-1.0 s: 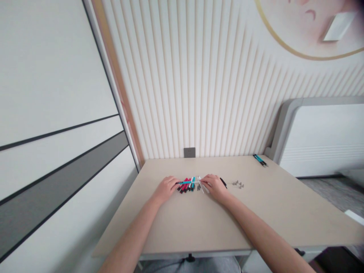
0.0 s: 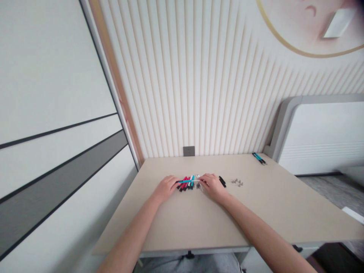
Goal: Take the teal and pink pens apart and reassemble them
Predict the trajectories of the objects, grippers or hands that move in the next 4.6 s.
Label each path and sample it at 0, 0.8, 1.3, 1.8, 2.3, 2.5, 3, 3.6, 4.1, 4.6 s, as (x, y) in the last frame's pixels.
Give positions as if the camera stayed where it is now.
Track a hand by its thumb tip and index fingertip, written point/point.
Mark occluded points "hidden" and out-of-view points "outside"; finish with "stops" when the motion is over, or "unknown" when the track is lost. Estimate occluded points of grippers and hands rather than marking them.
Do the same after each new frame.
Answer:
teal pen barrel: (184, 181) (184, 180) (185, 181) (184, 182) (186, 183) (184, 178) (173, 173) (181, 179) (183, 180) (183, 182)
white ink refill: (195, 180) (197, 178) (197, 179) (196, 180) (195, 182) (193, 177) (184, 170) (191, 177) (193, 180) (193, 181)
black pen grip section: hidden hidden hidden hidden hidden hidden hidden (212, 175) (205, 180) (204, 181)
left hand: (180, 184)/(182, 182) (179, 183)/(182, 181) (179, 184)/(182, 182) (180, 184)/(182, 182) (180, 185)/(182, 183) (178, 182)/(180, 180) (168, 176)/(170, 175) (175, 181)/(177, 180) (178, 183)/(180, 181) (179, 184)/(180, 182)
right hand: (200, 182)/(198, 181) (203, 179)/(201, 180) (203, 179)/(201, 180) (202, 182)/(200, 182) (199, 182)/(196, 179) (211, 172)/(207, 170) (213, 177)/(212, 178) (208, 175)/(205, 174) (203, 181)/(199, 179) (202, 183)/(198, 180)

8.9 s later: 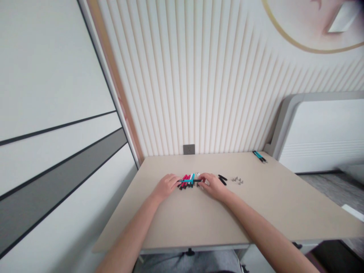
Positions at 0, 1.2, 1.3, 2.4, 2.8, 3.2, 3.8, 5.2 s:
silver pen tip cone: hidden hidden hidden hidden hidden (231, 179) (207, 177) (203, 179)
right hand: (199, 184)/(198, 180) (200, 181)/(198, 180) (200, 181)/(198, 180) (200, 183)/(198, 181) (223, 170)/(224, 171) (233, 179)/(233, 178) (207, 177)/(207, 178) (203, 180)/(203, 183)

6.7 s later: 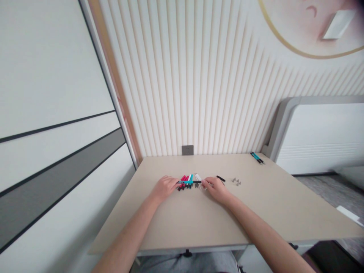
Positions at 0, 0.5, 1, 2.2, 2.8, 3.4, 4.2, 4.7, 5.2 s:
right hand: (203, 181)/(204, 189) (203, 182)/(203, 187) (203, 183)/(201, 183) (202, 183)/(201, 184) (202, 183)/(201, 184) stops

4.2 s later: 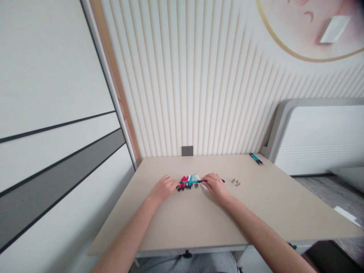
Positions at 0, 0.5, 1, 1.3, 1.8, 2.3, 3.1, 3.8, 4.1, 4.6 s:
teal pen barrel: (191, 182) (192, 181) (191, 182) (192, 183) (192, 182) (192, 180) (192, 182) (190, 183) (190, 182) (247, 160)
black pen grip section: (201, 181) (202, 180) (201, 182) (202, 181) (201, 182) (202, 179) (201, 180) (199, 183) (200, 182) (252, 165)
left hand: (178, 184)/(178, 185) (176, 183)/(179, 181) (177, 185)/(180, 184) (178, 187)/(181, 186) (177, 185)/(180, 184) (176, 184)/(178, 183) (179, 186)/(181, 186) (176, 182)/(181, 179) (176, 183)/(181, 178) (176, 182)/(179, 181)
right hand: (203, 182)/(201, 182) (204, 181)/(202, 180) (203, 182)/(201, 182) (203, 182)/(202, 182) (203, 182)/(201, 182) (204, 180)/(202, 180) (202, 181)/(201, 181) (202, 184)/(198, 182) (202, 183)/(200, 183) (254, 166)/(253, 168)

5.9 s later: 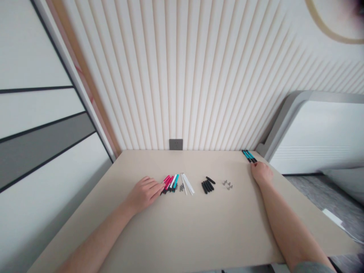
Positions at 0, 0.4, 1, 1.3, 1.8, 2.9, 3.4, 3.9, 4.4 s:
teal pen barrel: (176, 182) (176, 182) (176, 182) (176, 185) (180, 178) (168, 182) (164, 185) (148, 173) (152, 176)
left hand: (162, 189)/(165, 188) (160, 186)/(163, 184) (148, 180)/(151, 177) (146, 179)/(150, 177) (150, 180)/(154, 177) (163, 191)/(169, 183) (160, 189)/(164, 186) (142, 177)/(146, 174) (146, 179)/(149, 177)
right hand: (252, 163)/(253, 166) (249, 161)/(249, 161) (171, 196)/(172, 177) (172, 194)/(173, 177) (175, 189)/(179, 168) (167, 193)/(164, 180) (171, 188)/(166, 184) (155, 193)/(152, 193) (149, 193)/(151, 192)

